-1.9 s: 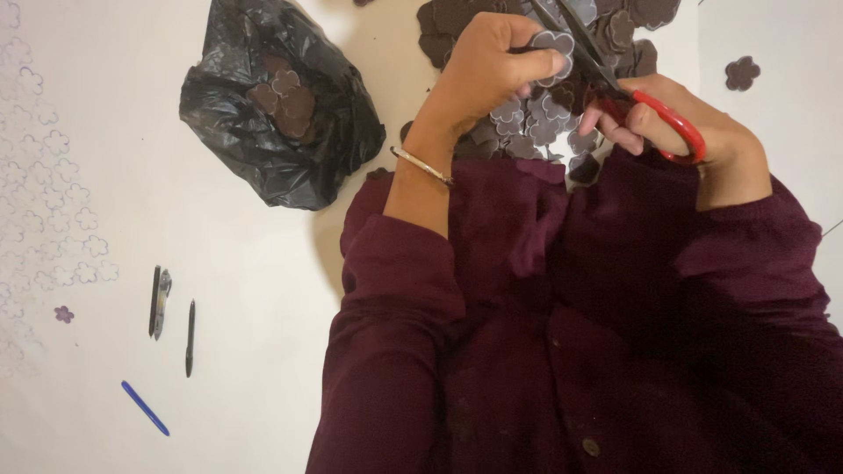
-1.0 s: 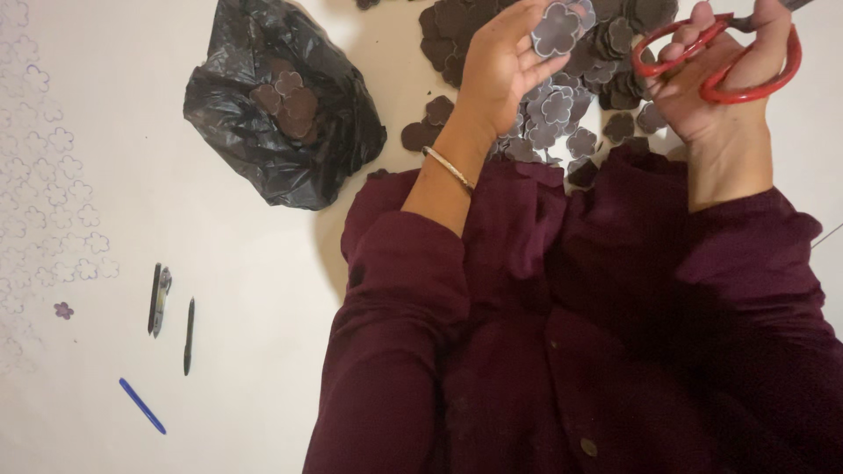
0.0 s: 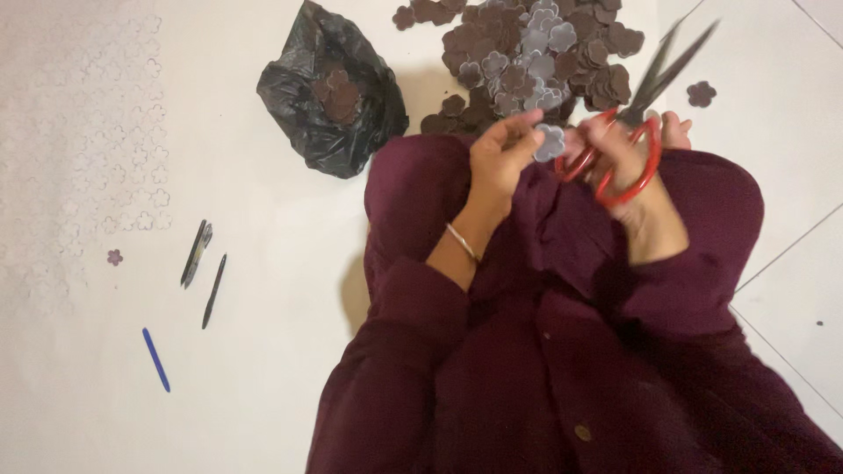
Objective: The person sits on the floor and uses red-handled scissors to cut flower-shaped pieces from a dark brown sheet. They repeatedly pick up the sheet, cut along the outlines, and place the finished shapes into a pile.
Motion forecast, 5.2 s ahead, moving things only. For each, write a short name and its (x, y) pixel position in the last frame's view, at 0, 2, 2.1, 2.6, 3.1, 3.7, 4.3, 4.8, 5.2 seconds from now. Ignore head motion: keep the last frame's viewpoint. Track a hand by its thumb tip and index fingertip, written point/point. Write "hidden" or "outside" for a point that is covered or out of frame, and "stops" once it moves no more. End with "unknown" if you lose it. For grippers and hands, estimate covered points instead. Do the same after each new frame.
red-handled scissors: (630, 122) (764, 48) (759, 46) (757, 57) (754, 69) (786, 72) (783, 62) (781, 54) (779, 54)
brown flower cutout: (548, 142) (307, 92) (308, 94) hidden hidden hidden hidden hidden hidden
brown flower cutout: (701, 93) (701, 93) (701, 93) (701, 93) (701, 93) (701, 93) (680, 92) (660, 74) (644, 59)
left hand: (539, 138)/(538, 118) (323, 94)/(281, 69) (330, 117)/(292, 97) (416, 62)/(407, 27) (529, 130)/(541, 120) (658, 122)/(689, 94) (678, 136)/(692, 104) (682, 140)/(678, 108) (661, 99)/(668, 92)
right hand: (595, 127)/(587, 130) outside/(783, 4) outside (795, 22)/(783, 40) (763, 43)/(762, 54) (788, 45)/(789, 59) (785, 36)/(788, 51) (789, 23)/(788, 40) (783, 21)/(783, 38)

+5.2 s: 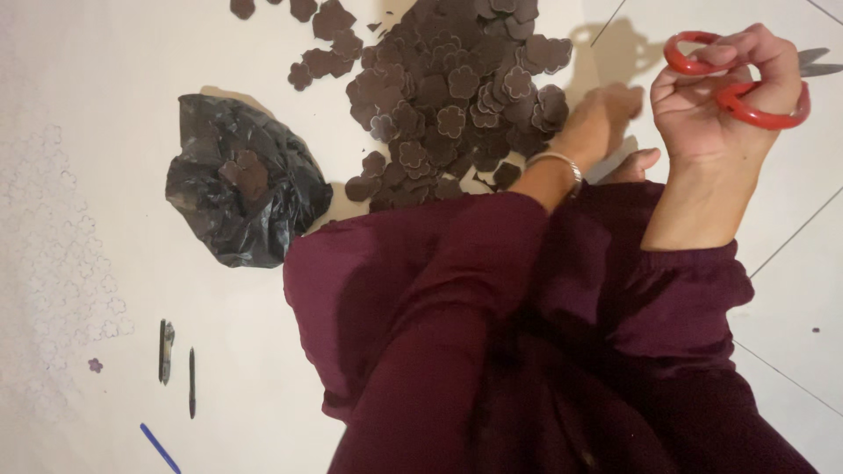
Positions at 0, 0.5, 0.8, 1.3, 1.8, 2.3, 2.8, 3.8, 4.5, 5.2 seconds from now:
red-handled scissors: (746, 75) (743, 78) (742, 75) (740, 77) (739, 68) (670, 68) (600, 68) (574, 75) (554, 77) (559, 84)
brown flower cutout: (593, 77) (565, 62) (584, 78) stops
brown flower cutout: hidden hidden hidden hidden hidden hidden hidden (474, 98) (461, 87) (480, 85)
left hand: (624, 114)/(632, 103) (552, 85)/(564, 51) (530, 122)/(568, 72) (518, 93)/(531, 77) (449, 143)/(403, 72) (479, 139)/(462, 103) (459, 118)/(457, 66) (475, 103)/(477, 87) (452, 99)/(458, 75) (468, 97)/(470, 80)
right hand: (746, 35)/(749, 57) (742, 48)/(741, 59) (741, 40)/(743, 62) (739, 45)/(739, 60) (737, 33)/(738, 53) (648, 41)/(640, 56) (560, 72)/(564, 60) (524, 84)/(532, 70) (513, 73)/(520, 69) (500, 106)/(512, 80)

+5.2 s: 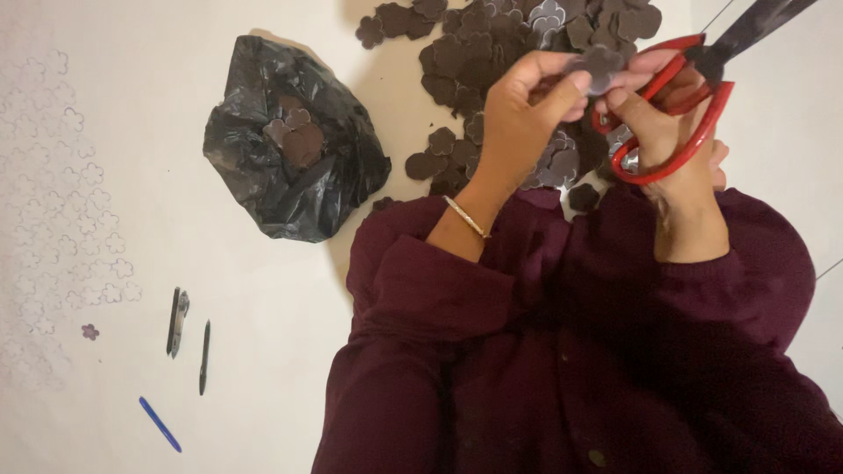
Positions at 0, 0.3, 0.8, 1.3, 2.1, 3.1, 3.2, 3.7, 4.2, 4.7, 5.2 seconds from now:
red-handled scissors: (693, 79) (615, 96) (595, 110) (588, 115) (587, 120) (604, 119) (606, 120) (600, 131) (598, 132) (598, 133) (637, 103)
brown flower cutout: (597, 68) (554, 47) (553, 53) (544, 55) (540, 62) (526, 71) (535, 79) (536, 91) (531, 92) (531, 95) (386, 121)
left hand: (580, 80)/(581, 62) (555, 64)/(547, 48) (559, 66)/(551, 46) (557, 63)/(554, 70) (561, 63)/(562, 66) (552, 67)/(559, 69) (547, 71)/(558, 79) (549, 80)/(549, 93) (547, 82)/(546, 90) (539, 82)/(540, 93) (325, 102)/(319, 84)
right hand: (618, 94)/(634, 68) (599, 112)/(579, 99) (589, 129)/(554, 119) (587, 139)/(548, 123) (606, 144)/(547, 141) (623, 139)/(562, 140) (623, 142)/(563, 140) (620, 159)/(562, 156) (617, 158)/(566, 163) (616, 150)/(584, 171) (650, 118)/(611, 137)

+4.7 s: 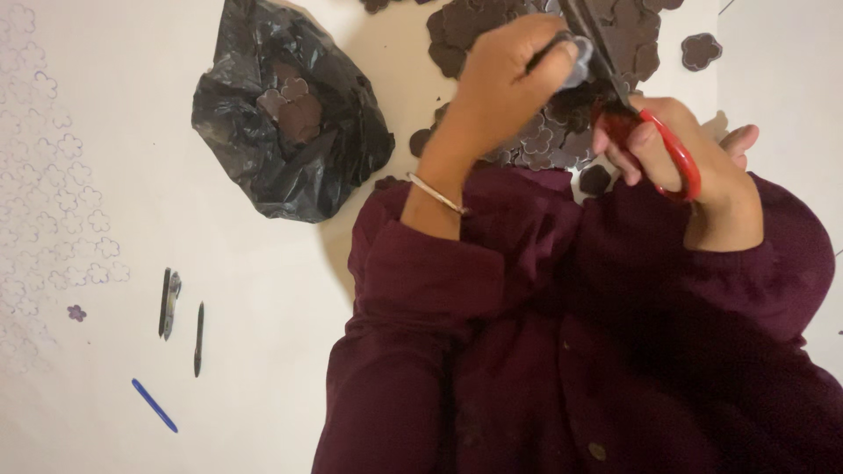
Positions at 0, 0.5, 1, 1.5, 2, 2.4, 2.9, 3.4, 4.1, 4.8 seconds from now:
red-handled scissors: (624, 108) (670, 76) (677, 69) (654, 71) (623, 84) (618, 90) stops
brown flower cutout: (573, 59) (407, 89) (300, 108) stops
brown flower cutout: hidden hidden hidden (559, 25) (581, 20) (584, 20) (589, 13) (589, 15) (582, 14) (587, 22)
left hand: (565, 50)/(563, 63) (324, 70)/(317, 50) (458, 81)/(446, 70) (572, 19)/(576, 0) (583, 21)/outside (591, 18)/outside (593, 19)/(578, 1) (591, 20)/(579, 5) (585, 18)/outside (590, 26)/(574, 6)
right hand: (648, 126)/(604, 150) (688, 92)/(634, 113) (683, 82)/(635, 103) (646, 83)/(613, 106) (619, 103)/(578, 99) (619, 111)/(571, 104) (626, 109)/(572, 105) (646, 110)/(574, 117) (653, 108)/(584, 128) (656, 110)/(581, 132)

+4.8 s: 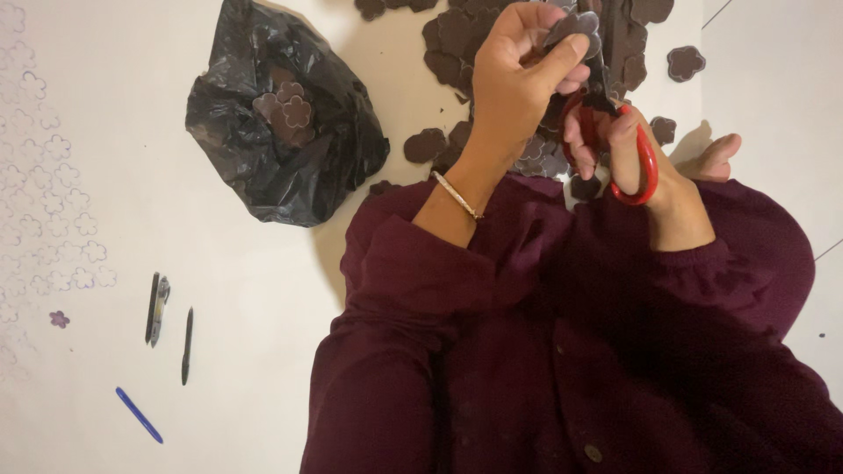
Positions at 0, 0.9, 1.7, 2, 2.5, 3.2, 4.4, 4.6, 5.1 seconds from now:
red-handled scissors: (605, 104) (603, 106) (610, 104) (610, 106) (616, 100) (615, 110) (618, 117) stops
brown flower cutout: (574, 36) (574, 38) (575, 35) (574, 36) (562, 36) (568, 46) (565, 51) stops
left hand: (577, 39)/(562, 20) (575, 42)/(562, 21) (584, 46)/(583, 34) (581, 46)/(583, 34) (574, 43)/(575, 37) (574, 55)/(568, 57) (574, 60)/(569, 60) stops
right hand: (641, 120)/(569, 140) (638, 120)/(577, 147) (642, 124)/(567, 131) (642, 120)/(570, 137) (642, 121)/(579, 133) (639, 140)/(576, 137) (654, 134)/(601, 158) (656, 137)/(605, 160) (654, 129)/(607, 164)

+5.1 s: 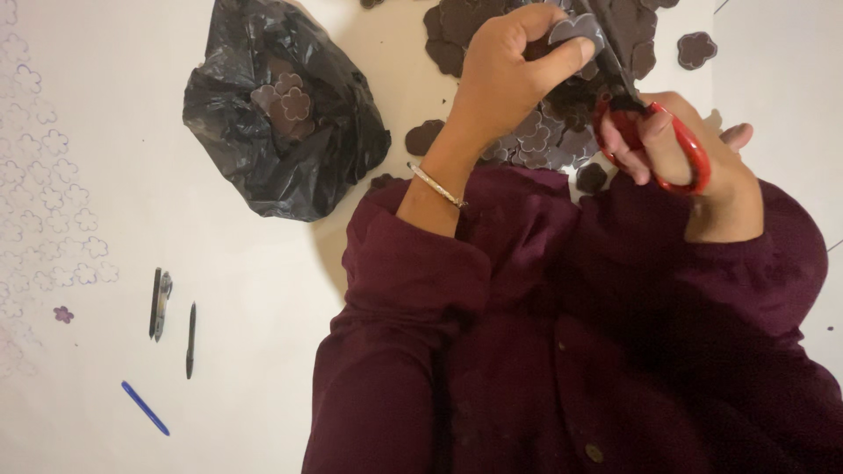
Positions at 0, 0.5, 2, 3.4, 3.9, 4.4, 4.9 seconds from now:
red-handled scissors: (632, 105) (671, 71) (692, 37) (704, 50) (681, 50) (665, 60) (626, 73)
brown flower cutout: (577, 37) (342, 45) (297, 106) stops
brown flower cutout: hidden hidden (544, 29) (600, 22) (593, 11) (593, 38) (577, 14)
left hand: (583, 46)/(577, 44) (340, 42)/(336, 35) (541, 29)/outside (581, 31)/outside (573, 27)/outside (594, 37)/(605, 15) (577, 18)/outside
right hand: (672, 116)/(619, 154) (698, 85)/(632, 112) (656, 36)/(649, 55) (649, 61)/(641, 47) (628, 55)/(634, 39) (614, 71)/(617, 63) (609, 96)/(586, 73)

